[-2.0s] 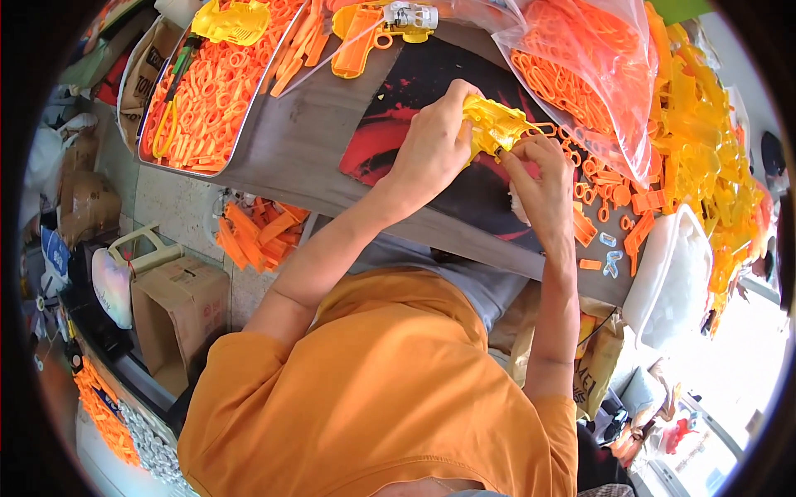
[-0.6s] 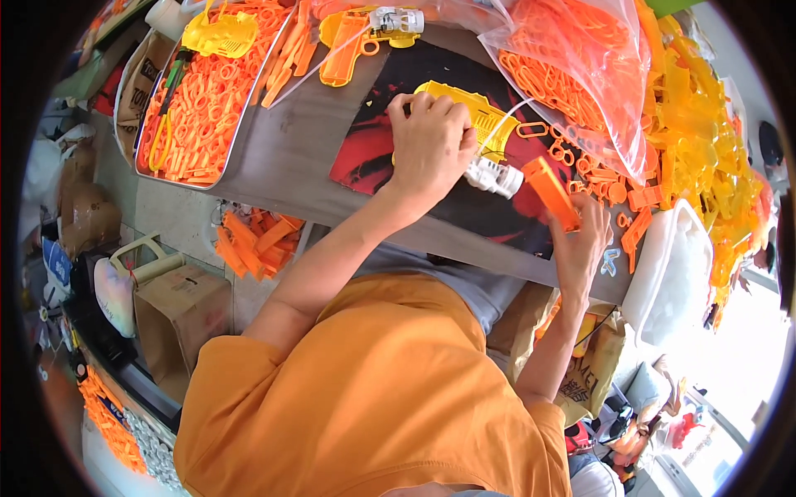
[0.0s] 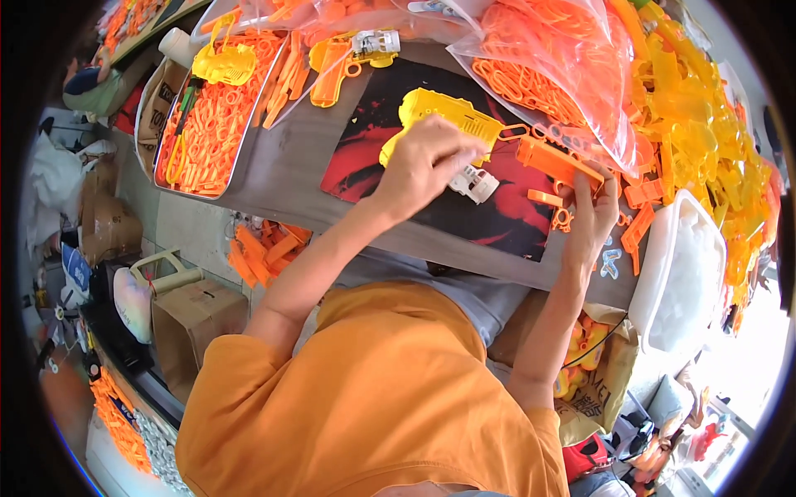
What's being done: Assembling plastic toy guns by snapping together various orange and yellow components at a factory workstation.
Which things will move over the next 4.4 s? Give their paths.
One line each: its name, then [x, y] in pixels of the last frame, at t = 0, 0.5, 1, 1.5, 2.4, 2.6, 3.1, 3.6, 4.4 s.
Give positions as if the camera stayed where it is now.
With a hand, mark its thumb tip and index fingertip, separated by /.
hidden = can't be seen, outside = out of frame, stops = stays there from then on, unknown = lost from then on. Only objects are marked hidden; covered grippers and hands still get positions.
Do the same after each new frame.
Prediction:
yellow toy gun shell half: [445, 116] [445, 116] [448, 115] [451, 108] [453, 109] [453, 112] [459, 112] [465, 122] [462, 122]
white motor unit with tube: [474, 183] [462, 174] [497, 135] [495, 132] [494, 152] [488, 149] [483, 145] [488, 154] [503, 140]
orange gun grip insert: [556, 162] [416, 132] [428, 127] [431, 123] [430, 122] [423, 120] [431, 110] [431, 113] [432, 117]
left hand: [474, 161]/[484, 151] [415, 136]/[411, 110] [428, 148]/[421, 118] [430, 140]/[431, 106] [431, 140]/[432, 108] [428, 138]/[430, 107] [427, 137]/[432, 122] [444, 130]/[457, 118] [441, 132]/[452, 104]
right hand: [579, 172]/[579, 160] [443, 211]/[428, 180] [507, 143]/[508, 137] [476, 128]/[474, 108] [497, 124]/[487, 110] [500, 147]/[495, 130] [484, 171]/[478, 144] [497, 177]/[502, 139] [500, 158]/[510, 143]

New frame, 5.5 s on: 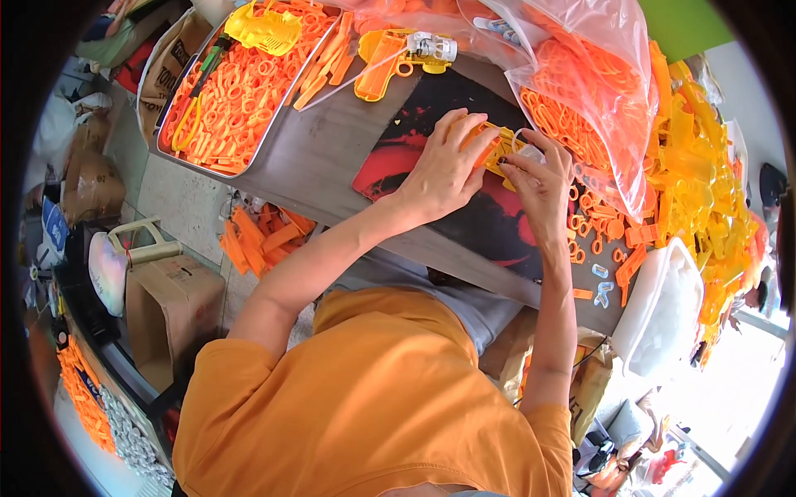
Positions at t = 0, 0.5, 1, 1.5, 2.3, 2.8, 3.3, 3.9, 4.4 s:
orange gun grip insert: [481, 140] [478, 141] [478, 143] [478, 146] [468, 181] [471, 181] [473, 185] stops
right hand: [506, 171]/[508, 156] [506, 172]/[507, 159] [504, 174]/[505, 163] [505, 178]/[506, 161] [500, 172]/[505, 159] [507, 177]/[513, 172] stops

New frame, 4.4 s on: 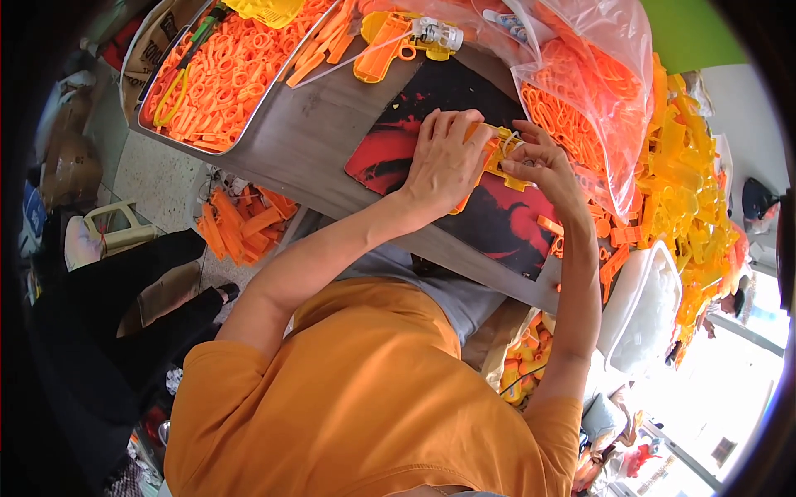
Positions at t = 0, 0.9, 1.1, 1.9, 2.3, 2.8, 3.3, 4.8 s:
orange gun grip insert: [471, 180] [469, 182] [473, 186] [478, 179] [470, 182] [470, 183] [470, 184] [486, 158]
orange ring trigger: hidden hidden hidden [570, 251] [513, 220] [517, 212] [511, 214] [486, 175]
left hand: [481, 155]/[488, 132] [479, 150]/[490, 129] [488, 153]/[493, 132] [481, 149]/[474, 123] [484, 150]/[474, 124] [491, 155]/[481, 128] [493, 154]/[484, 130] [472, 166]/[490, 156]
right hand: [503, 166]/[507, 165] [496, 164]/[508, 163] [499, 164]/[512, 157] [568, 261]/[575, 258] [510, 235]/[521, 227] [511, 228]/[512, 216] [503, 225]/[517, 209] [518, 175]/[538, 151]

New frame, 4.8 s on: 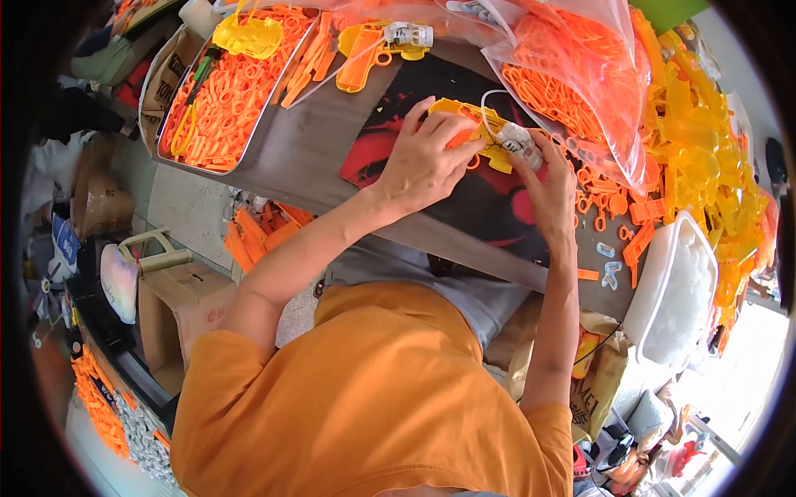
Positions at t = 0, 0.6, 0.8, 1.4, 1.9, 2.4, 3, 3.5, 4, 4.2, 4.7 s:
yellow toy gun shell half: [480, 130] [484, 141] [482, 139] [485, 143] [483, 138] [482, 149] [489, 153] [499, 136] [487, 140] [487, 139] [478, 143]
white motor unit with tube: [520, 145] [517, 139] [516, 135] [473, 108] [468, 106] [482, 130] [488, 127] [484, 108] [503, 121] [504, 121] [502, 128]
orange gun grip insert: [456, 139] [431, 163] [438, 159] [438, 159] [438, 159] [437, 169] [442, 177] [456, 159] [440, 154] [438, 152] [433, 163]
orange ring trigger: [473, 160] [459, 160] [456, 157] [456, 157] [456, 157] [454, 159] [460, 159] [462, 149] [458, 146] [458, 143] hidden
left hand: [463, 155]/[478, 142] [480, 116]/[481, 106] [484, 105]/[482, 99] [481, 132]/[498, 98] [474, 122]/[486, 89] [475, 145]/[497, 115] [481, 141]/[504, 111] [468, 120]/[505, 96] [479, 123]/[513, 105] [480, 123]/[509, 105] [476, 131]/[504, 112]
right hand: [514, 158]/[532, 131] [516, 148]/[526, 133] [513, 146]/[529, 128] [488, 153]/[501, 144] [468, 148]/[473, 146] [470, 147]/[476, 143] [481, 170]/[516, 133] [479, 158]/[528, 113] stops

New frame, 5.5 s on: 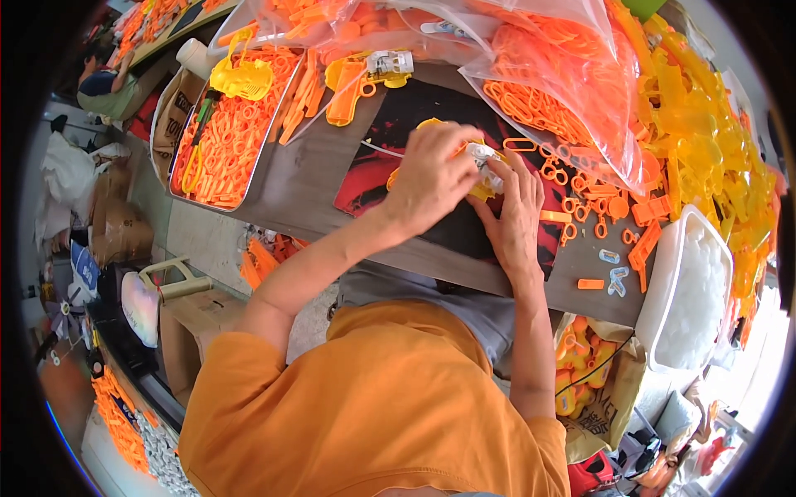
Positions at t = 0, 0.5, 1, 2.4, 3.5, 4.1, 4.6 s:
yellow toy gun shell half: [442, 137] [451, 138] [461, 173] [463, 176] [461, 140] [460, 144] [466, 146]
orange gun grip insert: [422, 156] [430, 140] [417, 176] [415, 179] hidden hidden hidden
left hand: [474, 177]/[468, 169] [455, 187]/[471, 175] [483, 159]/[489, 153] [488, 159]/[474, 151] [469, 173]/[462, 164] [475, 165]/[470, 155] [472, 169]/[477, 157]
right hand: [475, 199]/[493, 159] [480, 175]/[501, 155] [481, 180]/[505, 155] [475, 182]/[498, 156] [479, 179]/[498, 154] stops

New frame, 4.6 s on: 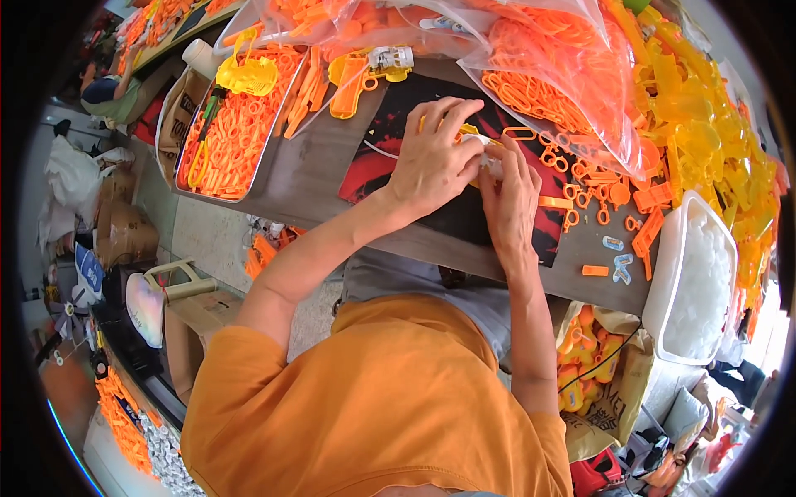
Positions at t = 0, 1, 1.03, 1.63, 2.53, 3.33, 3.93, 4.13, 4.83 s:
yellow toy gun shell half: [465, 135] [449, 140] [448, 141] [382, 142] [319, 114] stops
white motor unit with tube: [485, 155] [479, 150] [480, 152] [430, 150] [349, 114] stops
orange gun grip insert: hidden [425, 160] [425, 162] [392, 155] [302, 133] stops
orange ring trigger: hidden [444, 174] [445, 175] hidden hidden [317, 139] stops
yellow toy gun shell half: hidden hidden hidden hidden hidden hidden [657, 154] [654, 151] [654, 113]
left hand: [472, 158]/[476, 146] [426, 157]/[425, 145] [424, 158]/[419, 148] [432, 212]/[437, 149] [347, 171]/[352, 141] [422, 220]/[436, 209] [419, 220]/[432, 209] unknown
right hand: [483, 171]/[491, 149] [479, 166]/[491, 150] [480, 166]/[492, 150] [451, 176]/[453, 153] [723, 179]/[724, 171] [656, 157]/[658, 138] [697, 163]/[696, 154] [666, 143]/[663, 119] [682, 152]/[686, 136]

